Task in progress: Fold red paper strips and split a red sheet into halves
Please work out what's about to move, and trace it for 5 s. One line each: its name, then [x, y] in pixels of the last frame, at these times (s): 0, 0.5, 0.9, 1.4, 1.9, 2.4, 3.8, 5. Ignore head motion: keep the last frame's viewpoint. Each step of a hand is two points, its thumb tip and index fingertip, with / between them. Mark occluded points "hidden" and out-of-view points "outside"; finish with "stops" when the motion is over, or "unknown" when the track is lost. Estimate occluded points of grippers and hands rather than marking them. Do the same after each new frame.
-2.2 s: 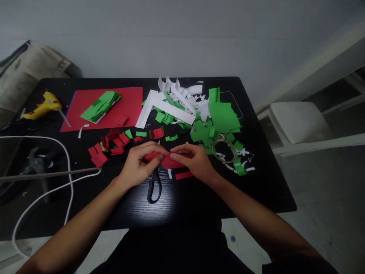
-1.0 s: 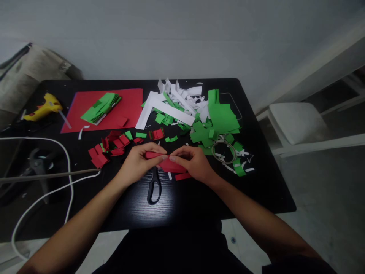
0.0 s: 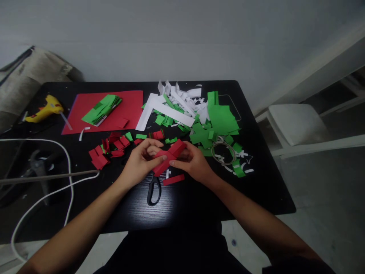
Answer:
bunch of red paper strips: [169, 158] [168, 160] [168, 160] [168, 157] [170, 155] [168, 160] [171, 164] [169, 167]
left hand: [168, 157]/[162, 147] [169, 159]/[165, 153] [166, 156]/[166, 153] [160, 149]/[164, 151] [166, 152]/[164, 149] [166, 152]/[161, 154] [166, 158]/[170, 159] [168, 156]/[168, 157]
right hand: [169, 163]/[174, 150] [169, 164]/[173, 157] [172, 157]/[172, 154] [177, 153]/[173, 152] [172, 155]/[178, 151] [170, 160]/[173, 156] [172, 157]/[173, 154] [170, 157]/[172, 157]

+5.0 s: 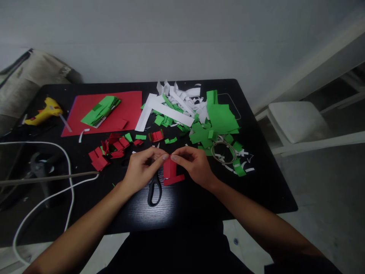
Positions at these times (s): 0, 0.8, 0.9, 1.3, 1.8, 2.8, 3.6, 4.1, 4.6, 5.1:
bunch of red paper strips: [169, 167] [171, 167] [169, 165] [168, 162] [172, 163] [169, 158] [171, 154] [172, 154] [169, 157] [171, 153]
left hand: [168, 156]/[167, 158] [169, 157]/[168, 159] [167, 155]/[167, 157] [164, 152]/[163, 158] [167, 155]/[165, 158] [162, 151]/[161, 154] [166, 150]/[164, 154] [167, 153]/[164, 158] [165, 155]/[162, 162] [161, 152]/[161, 159]

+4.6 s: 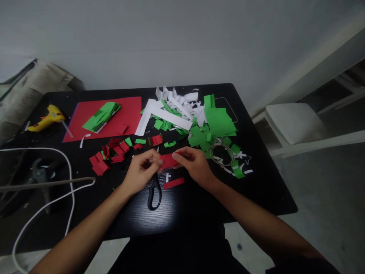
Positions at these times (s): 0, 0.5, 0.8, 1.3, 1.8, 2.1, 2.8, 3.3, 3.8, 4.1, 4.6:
bunch of red paper strips: [169, 161] [170, 157] [172, 154] [172, 153] [170, 156] stops
left hand: [165, 159]/[161, 166] [161, 156]/[160, 162] [164, 156]/[164, 151] [167, 161]/[164, 157] [165, 159]/[165, 158] [163, 159]/[164, 160] [167, 159]/[164, 155] [168, 159]/[165, 157] [169, 160]/[165, 158] [170, 161]/[165, 159] [165, 158]/[165, 155]
right hand: [171, 155]/[173, 155] [170, 158]/[173, 154] [170, 158]/[174, 153] [172, 156]/[182, 150] [172, 161]/[174, 161] [174, 157]/[173, 157] stops

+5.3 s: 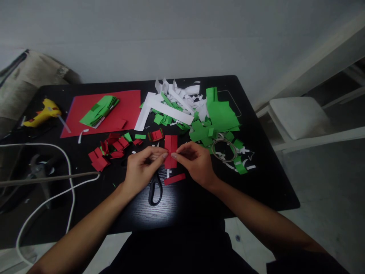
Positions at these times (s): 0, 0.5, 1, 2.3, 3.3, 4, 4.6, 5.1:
left hand: [166, 155]/[167, 153] [166, 156]/[165, 154] [168, 158]/[166, 153] [167, 155]/[166, 155] [165, 154]/[164, 153] [166, 158]/[165, 154] [167, 156]/[160, 141] [166, 152]/[163, 150]

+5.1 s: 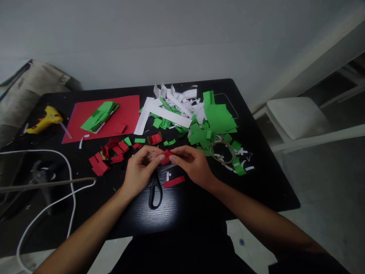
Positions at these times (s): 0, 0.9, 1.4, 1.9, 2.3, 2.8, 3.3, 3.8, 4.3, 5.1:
bunch of red paper strips: [166, 158] [167, 162] [168, 162] [169, 162] [167, 162] [168, 163] [169, 165] [170, 168] [169, 169] [168, 166]
left hand: [165, 156]/[162, 154] [165, 157]/[165, 154] [166, 158]/[167, 154] [165, 158]/[167, 156] [164, 157]/[166, 155] [164, 158]/[167, 155] [165, 159]/[167, 158] [167, 160]/[167, 162] [167, 160]/[166, 162] [163, 158]/[163, 160]
right hand: [169, 158]/[170, 153] [170, 158]/[170, 154] [170, 158]/[170, 155] [170, 158]/[170, 156] [169, 159]/[169, 156] [170, 159]/[170, 158] [170, 159]/[170, 159] stops

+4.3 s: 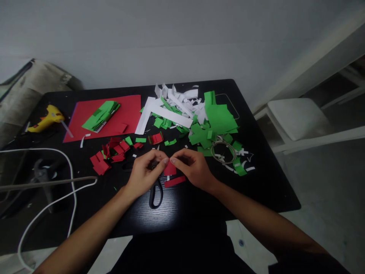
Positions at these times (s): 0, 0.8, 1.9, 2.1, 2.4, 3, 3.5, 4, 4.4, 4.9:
bunch of red paper strips: [170, 168] [169, 165] [171, 167] [170, 166] [168, 163] [167, 156] stops
left hand: [168, 159]/[167, 162] [164, 157]/[164, 160] [166, 159]/[166, 161] [165, 158]/[165, 160] [161, 154]/[162, 157] [164, 156]/[165, 153] [166, 154]/[163, 155] [166, 155]/[162, 157] [165, 155]/[162, 156] [166, 154]/[165, 151]
right hand: [170, 160]/[171, 161] [171, 158]/[172, 160] [170, 159]/[170, 160] [171, 158]/[172, 159] [173, 156]/[170, 154] [171, 158]/[171, 154] [171, 154]/[174, 155] [170, 156]/[176, 158] [170, 156]/[178, 156] [170, 160]/[171, 152]

